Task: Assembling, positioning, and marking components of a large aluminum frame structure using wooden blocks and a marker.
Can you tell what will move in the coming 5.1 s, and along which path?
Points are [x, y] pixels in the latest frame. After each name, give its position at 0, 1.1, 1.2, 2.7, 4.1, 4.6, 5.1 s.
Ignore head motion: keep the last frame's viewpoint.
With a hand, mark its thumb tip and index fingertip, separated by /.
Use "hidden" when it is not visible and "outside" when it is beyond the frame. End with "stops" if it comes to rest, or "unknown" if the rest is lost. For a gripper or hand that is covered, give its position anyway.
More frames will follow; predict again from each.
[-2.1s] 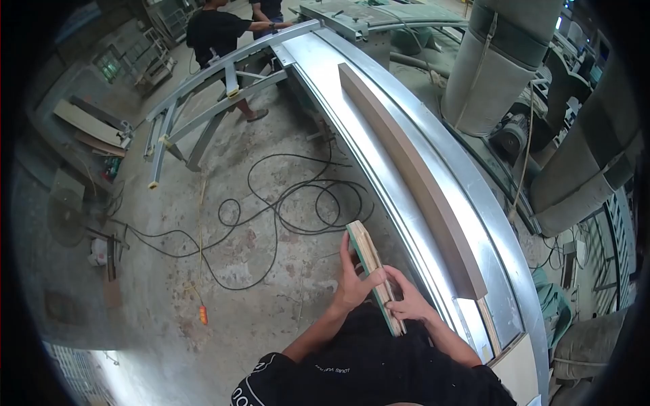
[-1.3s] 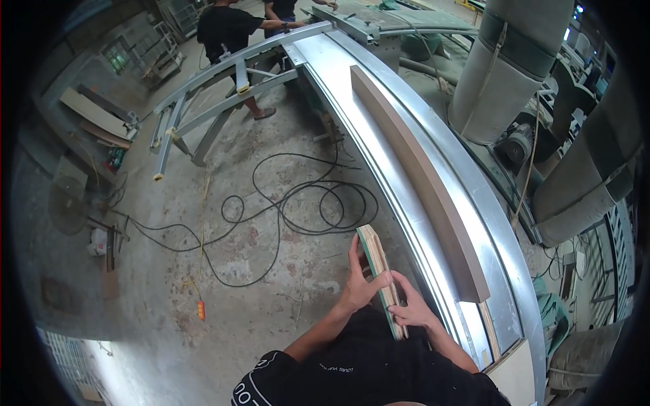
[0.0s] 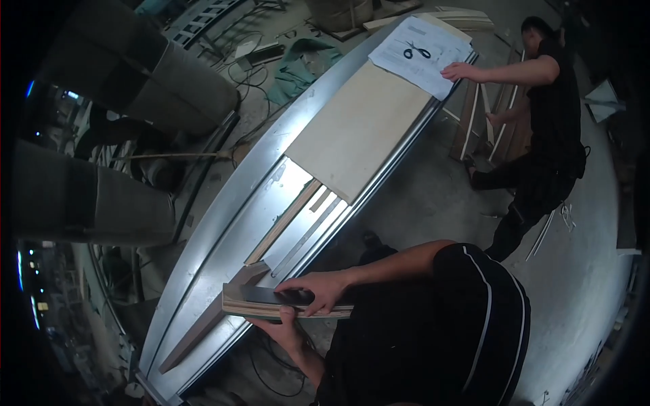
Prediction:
short laminated wood block with dark and pale faces: [284, 302] [307, 280] [307, 280] [455, 168] [457, 135] [471, 139] [464, 138]
left hand: [285, 309]/[246, 302] [271, 267]/[297, 242] [274, 264]/[300, 241] [436, 136]/[462, 143] [447, 109]/[469, 125] [464, 119]/[471, 134] [460, 125]/[467, 135]
right hand: [309, 314]/[276, 290] [364, 252]/[357, 238] [370, 248]/[365, 237] [457, 258]/[457, 263] [468, 230]/[470, 230] [478, 195]/[479, 195] [460, 172]/[461, 175]

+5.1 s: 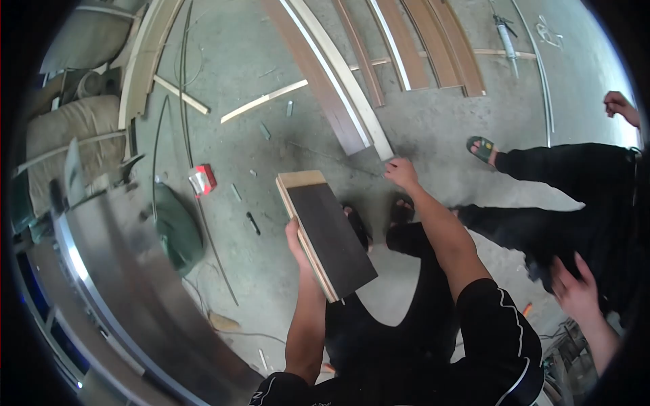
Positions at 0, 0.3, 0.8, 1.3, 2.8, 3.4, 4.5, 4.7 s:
short laminated wood block with dark and pale faces: [326, 235] [332, 176] [343, 131] [322, 125] [364, 148] hidden [360, 130] [356, 133]
long pale wood strip: [348, 76] [344, 63] [336, 60] [357, 78] [320, 152] [343, 157] [376, 147] [368, 150]
left hand: [294, 219]/[328, 204] [305, 161]/[329, 152] [318, 114]/[338, 106] [299, 114]/[319, 102] [333, 121]/[343, 119] [320, 107]/[340, 102] [324, 106]/[348, 98] [323, 106]/[349, 96]
right hand: [384, 173]/[388, 170] [382, 144]/[392, 141] [376, 145]/[384, 135] [394, 147]/[391, 140] [394, 225]/[398, 223] [403, 221]/[407, 217] [433, 201]/[425, 211] [427, 206]/[422, 210]

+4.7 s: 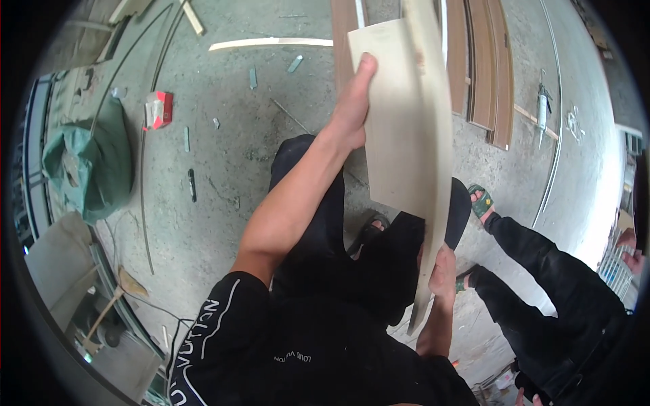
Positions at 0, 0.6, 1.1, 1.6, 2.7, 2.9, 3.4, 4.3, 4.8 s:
short laminated wood block with dark and pale faces: [392, 117] [369, 128] [358, 130] [356, 120] [355, 116] [354, 117] [363, 124] [407, 112] [396, 108]
long pale wood strip: [438, 142] [322, 125] [307, 118] [306, 108] [310, 122] [311, 120] [324, 96] [453, 128] [447, 122]
left hand: [372, 56]/[403, 68] [343, 68]/[364, 71] [341, 73]/[362, 74] [335, 70]/[355, 69] [331, 64]/[350, 65] [332, 63]/[351, 67] [339, 67]/[359, 69] [391, 74]/[394, 60] [334, 62]/[398, 58]
right hand: [440, 249]/[424, 249] [393, 279]/[398, 261] [377, 287]/[388, 265] [379, 284]/[394, 268] [386, 286]/[394, 268] [386, 285]/[392, 268] [396, 269]/[399, 264] [441, 241]/[433, 252] [439, 244]/[429, 241]

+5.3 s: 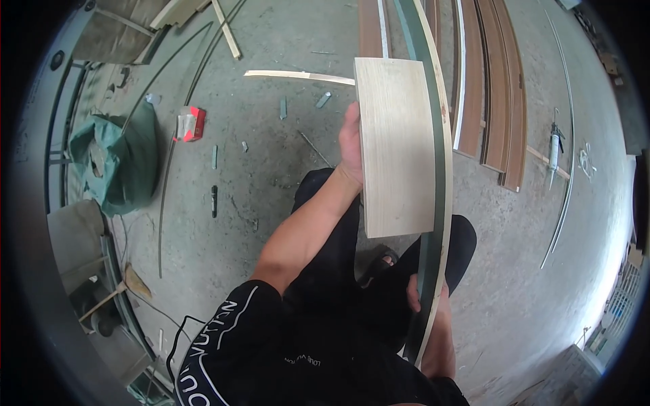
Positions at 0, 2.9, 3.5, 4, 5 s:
short laminated wood block with dark and pale faces: [396, 147] hidden [359, 122] [345, 126] [345, 139]
long pale wood strip: [443, 152] [447, 145] [450, 111] [405, 100] [389, 101]
right hand: [421, 274]/[420, 292] [434, 282]/[440, 234] [439, 144]/[460, 110] [391, 143]/[415, 117] [374, 158]/[401, 143]

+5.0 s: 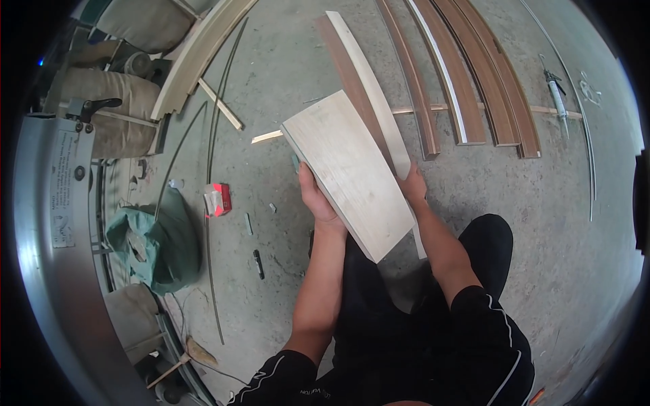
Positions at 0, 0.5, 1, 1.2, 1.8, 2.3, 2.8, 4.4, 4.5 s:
short laminated wood block with dark and pale faces: [348, 175] [354, 166] [380, 135] [370, 149] [377, 154] [392, 145] [435, 164] [588, 355] hidden
left hand: [297, 166]/[321, 143] [303, 151]/[342, 121] [322, 139]/[354, 126] [324, 141]/[362, 133] [329, 145]/[375, 132] [353, 135]/[367, 125] [431, 164]/[421, 132] [482, 390]/[479, 378] outside/[483, 399]
right hand: [394, 181]/[414, 157] [391, 153]/[392, 144] [417, 181]/[429, 157] [415, 189]/[425, 164] [427, 188]/[434, 163] [421, 177]/[423, 163] [435, 143]/[415, 150] [401, 369]/[397, 403] [391, 397]/outside

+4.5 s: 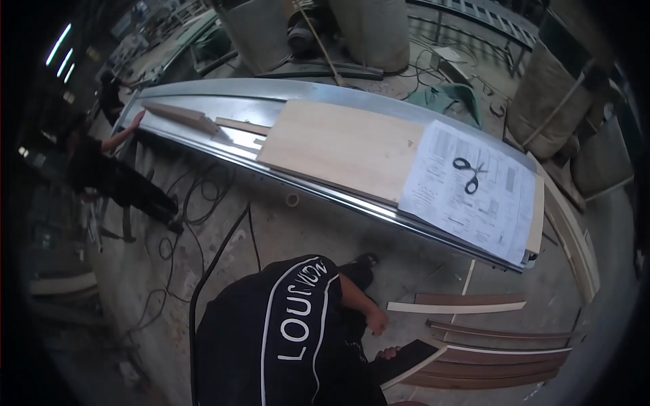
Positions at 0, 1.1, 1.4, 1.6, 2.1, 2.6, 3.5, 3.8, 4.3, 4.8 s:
short laminated wood block with dark and pale faces: [406, 362] [283, 153] [292, 128] [272, 115] [249, 101] [246, 99] [252, 105] stops
left hand: [378, 335]/[373, 333] [257, 194]/[266, 193] [231, 172]/[236, 170] [216, 168]/[218, 168] [208, 169]/[208, 173] [204, 157]/[200, 160] [196, 154]/[189, 159] stops
right hand: [417, 311]/[409, 311] [289, 172]/[279, 153] [295, 136]/[306, 133] [276, 115]/[285, 112] [257, 105]/[259, 93] [262, 110]/[260, 96] [274, 115]/[268, 103] [274, 115]/[268, 103] [273, 115]/[270, 102] [270, 115]/[271, 107]

